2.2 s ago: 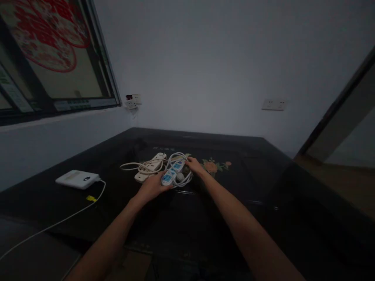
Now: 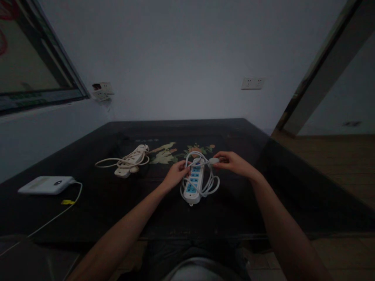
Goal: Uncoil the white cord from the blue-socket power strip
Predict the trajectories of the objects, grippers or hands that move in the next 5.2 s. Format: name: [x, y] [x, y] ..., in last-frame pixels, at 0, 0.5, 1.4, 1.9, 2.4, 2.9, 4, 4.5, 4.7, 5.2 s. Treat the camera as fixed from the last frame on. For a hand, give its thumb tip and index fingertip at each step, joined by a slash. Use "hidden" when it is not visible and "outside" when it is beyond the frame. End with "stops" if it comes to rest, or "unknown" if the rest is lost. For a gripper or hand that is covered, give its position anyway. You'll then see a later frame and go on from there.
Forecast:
white blue-socket power strip with cord: [195, 180] [195, 182] [195, 184] [194, 181] [194, 181] [196, 183] [198, 183] [198, 169] [197, 172] [197, 184]
left hand: [191, 168]/[193, 165] [186, 169]/[195, 166] [188, 174]/[193, 165] [175, 158]/[178, 150] [176, 154]/[176, 148] [175, 155]/[179, 150] [180, 177]/[184, 181] [198, 181]/[203, 181] [209, 183]/[213, 180] [203, 161]/[206, 157]
right hand: [213, 166]/[212, 162] [202, 169]/[200, 163] [200, 174]/[192, 167] [208, 160]/[206, 158] [209, 165]/[206, 167] [207, 165]/[209, 162] [209, 161]/[211, 159] [211, 156]/[207, 158] [209, 155]/[206, 156] [210, 155]/[210, 151]

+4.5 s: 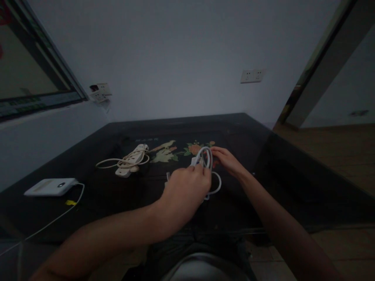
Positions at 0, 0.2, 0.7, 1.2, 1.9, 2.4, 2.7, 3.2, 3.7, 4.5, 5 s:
white blue-socket power strip with cord: [197, 166] [196, 169] [197, 181] [198, 183] [197, 179] [196, 175] [193, 173] [193, 176] [191, 179] [187, 177] [187, 176]
left hand: [197, 178]/[202, 178] [208, 180]/[212, 177] [201, 158]/[204, 154] [205, 159]/[212, 157] [206, 174]/[210, 168] [202, 208]/[208, 186] [199, 200]/[201, 187] [197, 208]/[203, 189] [184, 204]/[202, 189] [168, 173]/[171, 171] [172, 180]/[176, 178]
right hand: [210, 152]/[206, 155] [209, 152]/[205, 153] [209, 152]/[209, 147] [209, 155]/[203, 154] [225, 148]/[223, 147] [230, 149]/[229, 150] [229, 150]/[227, 151] [225, 155]/[219, 154] [221, 157]/[219, 155] [219, 156]/[219, 154] [224, 152]/[222, 150]

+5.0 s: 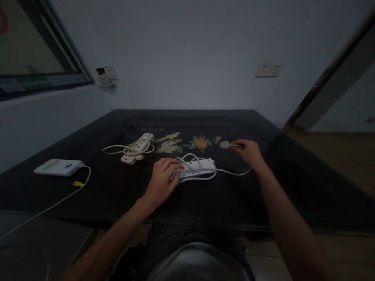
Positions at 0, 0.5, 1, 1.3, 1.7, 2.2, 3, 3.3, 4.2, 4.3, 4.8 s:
left hand: [178, 171]/[183, 169] [183, 170]/[188, 166] [185, 170]/[187, 162] [189, 173]/[189, 164] [189, 171]/[187, 173] [184, 168]/[184, 166] [181, 166]/[181, 166] [156, 167]/[155, 169] unknown
right hand: [232, 148]/[230, 145] [209, 154]/[205, 153] [191, 165]/[187, 164] [195, 161]/[190, 158] [213, 177]/[207, 155] [221, 169]/[210, 155] [201, 172]/[197, 167] [204, 173]/[202, 169] [203, 176]/[201, 162] [202, 178]/[199, 156] [203, 177]/[193, 157]

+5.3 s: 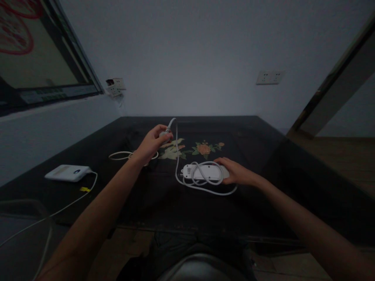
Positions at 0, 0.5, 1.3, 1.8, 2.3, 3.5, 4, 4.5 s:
white blue-socket power strip with cord: [205, 172] [247, 160] [237, 153] [236, 163] [234, 182] [234, 178] [239, 173] [240, 154]
left hand: [172, 134]/[169, 132] [165, 162]/[169, 161] [175, 180]/[181, 176] [176, 165]/[175, 162] unknown
right hand: [223, 181]/[214, 165] [259, 171]/[256, 155] [250, 167]/[251, 149] [256, 178]/[253, 157] [256, 192]/[247, 179] [254, 182]/[244, 172] [256, 177]/[262, 162] [252, 166]/[262, 150]

